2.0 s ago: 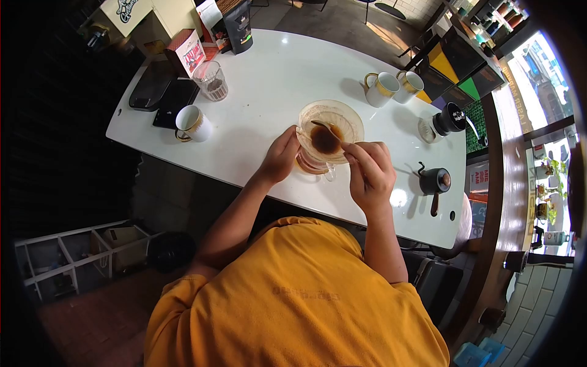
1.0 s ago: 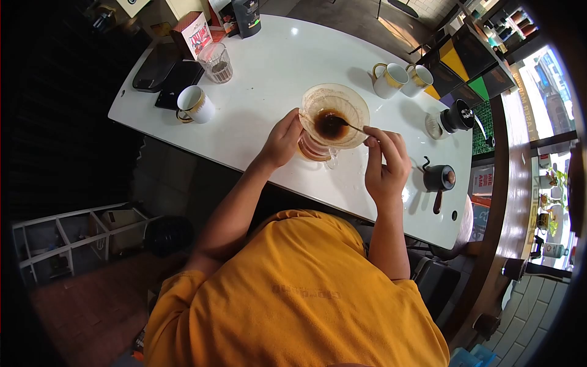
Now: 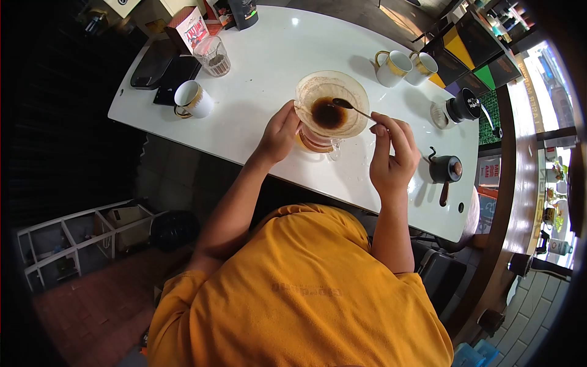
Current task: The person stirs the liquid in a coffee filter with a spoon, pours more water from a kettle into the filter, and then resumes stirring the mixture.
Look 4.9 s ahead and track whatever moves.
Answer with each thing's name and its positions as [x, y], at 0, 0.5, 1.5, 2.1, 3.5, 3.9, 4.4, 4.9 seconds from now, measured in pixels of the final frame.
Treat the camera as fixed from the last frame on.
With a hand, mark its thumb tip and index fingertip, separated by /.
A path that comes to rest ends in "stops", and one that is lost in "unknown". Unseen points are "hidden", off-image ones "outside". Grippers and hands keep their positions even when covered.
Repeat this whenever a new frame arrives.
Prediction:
metal spoon: [357, 110] [345, 123] [349, 113] [344, 112] [351, 111] [352, 106] [343, 109] [345, 91]
right hand: [378, 126]/[375, 116] [367, 131]/[363, 122] [371, 126]/[368, 116] [364, 129]/[363, 119] [369, 124]/[365, 112] [373, 123]/[370, 110] [363, 122]/[360, 109] [361, 118]/[358, 103]

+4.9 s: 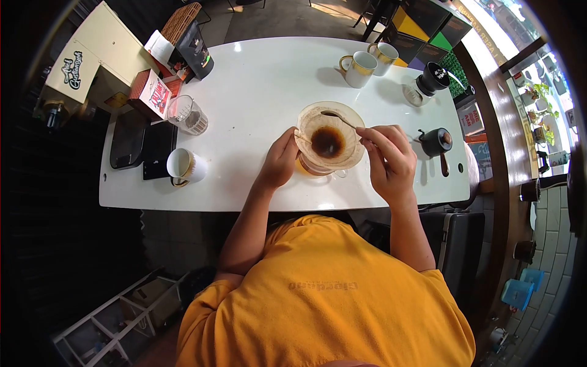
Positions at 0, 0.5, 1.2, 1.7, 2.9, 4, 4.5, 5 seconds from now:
metal spoon: [345, 121] [343, 129] [346, 140] [353, 134] [348, 143] [351, 132] [348, 136] [351, 133]
right hand: [366, 141]/[361, 130] [361, 152]/[358, 140] [367, 151]/[364, 141] [374, 149]/[371, 139] [377, 148]/[372, 139] [374, 143]/[370, 134] stops

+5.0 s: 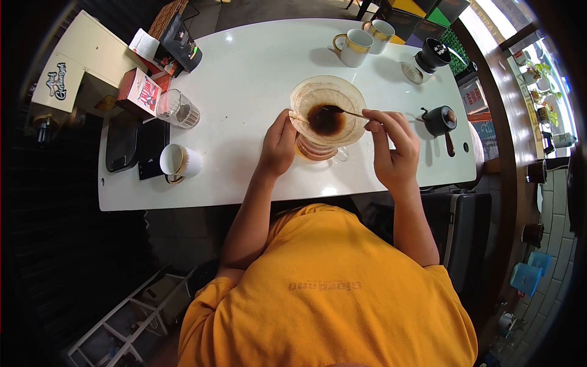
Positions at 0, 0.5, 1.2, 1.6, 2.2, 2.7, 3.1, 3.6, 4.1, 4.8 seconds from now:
metal spoon: [349, 113] [343, 127] [349, 122] [346, 123] [347, 122] [347, 132] [345, 135] [350, 129] [352, 123] [348, 130]
left hand: [291, 118]/[307, 116] [292, 117]/[307, 115] [291, 117]/[305, 118] [292, 118]/[305, 119] [292, 123]/[301, 128] stops
right hand: [373, 123]/[368, 113] [368, 132]/[363, 123] [376, 118]/[370, 116] [375, 135]/[370, 127] [373, 127]/[367, 121] [372, 140]/[367, 133] [374, 149]/[370, 142] [377, 140]/[374, 130] [380, 142]/[376, 133] [380, 145]/[376, 137]

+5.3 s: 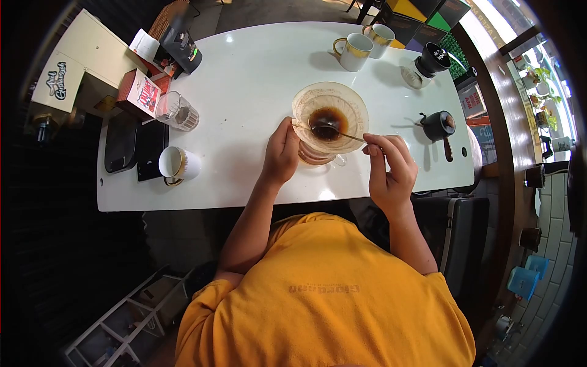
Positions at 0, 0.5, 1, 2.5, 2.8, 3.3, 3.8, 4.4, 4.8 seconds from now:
metal spoon: [345, 135] [349, 126] [354, 125] [342, 144] [347, 136] [340, 143] [342, 140] [349, 147] [351, 125]
right hand: [373, 146]/[369, 137] [373, 136]/[369, 128] [380, 137]/[377, 129] [368, 160]/[365, 151] [373, 157]/[370, 148] [369, 157]/[366, 147] [371, 153]/[368, 143] [377, 158]/[374, 148] [377, 140]/[374, 129]

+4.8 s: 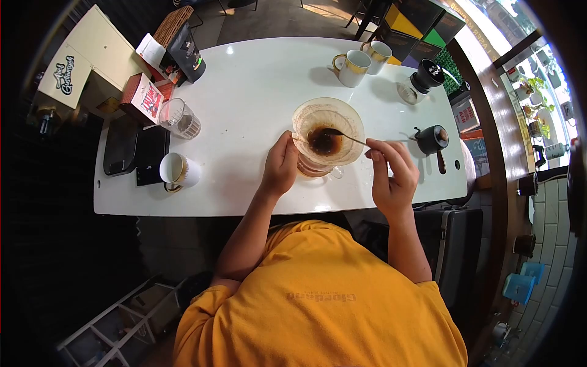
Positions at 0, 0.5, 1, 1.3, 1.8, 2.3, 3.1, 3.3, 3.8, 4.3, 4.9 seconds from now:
metal spoon: [349, 138] [340, 141] [343, 145] [351, 131] [344, 145] [351, 127] [349, 125] [342, 125] [339, 125] [338, 132] [341, 142]
right hand: [374, 152]/[371, 141] [363, 158]/[359, 150] [366, 158]/[363, 151] [373, 148]/[371, 139] [368, 159]/[365, 151] [371, 147]/[369, 137] [372, 147]/[371, 135] [365, 144]/[363, 133] [362, 147]/[360, 138] [361, 150]/[359, 140] [364, 153]/[361, 146]

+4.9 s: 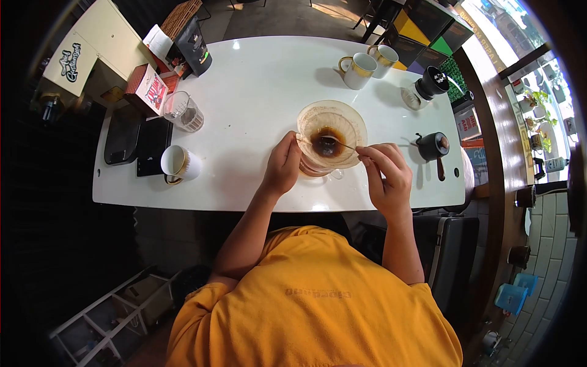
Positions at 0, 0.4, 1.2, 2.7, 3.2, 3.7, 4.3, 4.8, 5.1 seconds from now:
metal spoon: [343, 144] [345, 149] [345, 151] [346, 149] [352, 139] [348, 150] [346, 151] [342, 156] [344, 150]
right hand: [365, 157]/[363, 150] [369, 161]/[366, 154] [368, 162]/[365, 153] [368, 157]/[365, 150] [374, 151]/[373, 143] [370, 157]/[366, 152] [371, 165]/[368, 159] [366, 167]/[365, 161] [364, 161]/[363, 152]

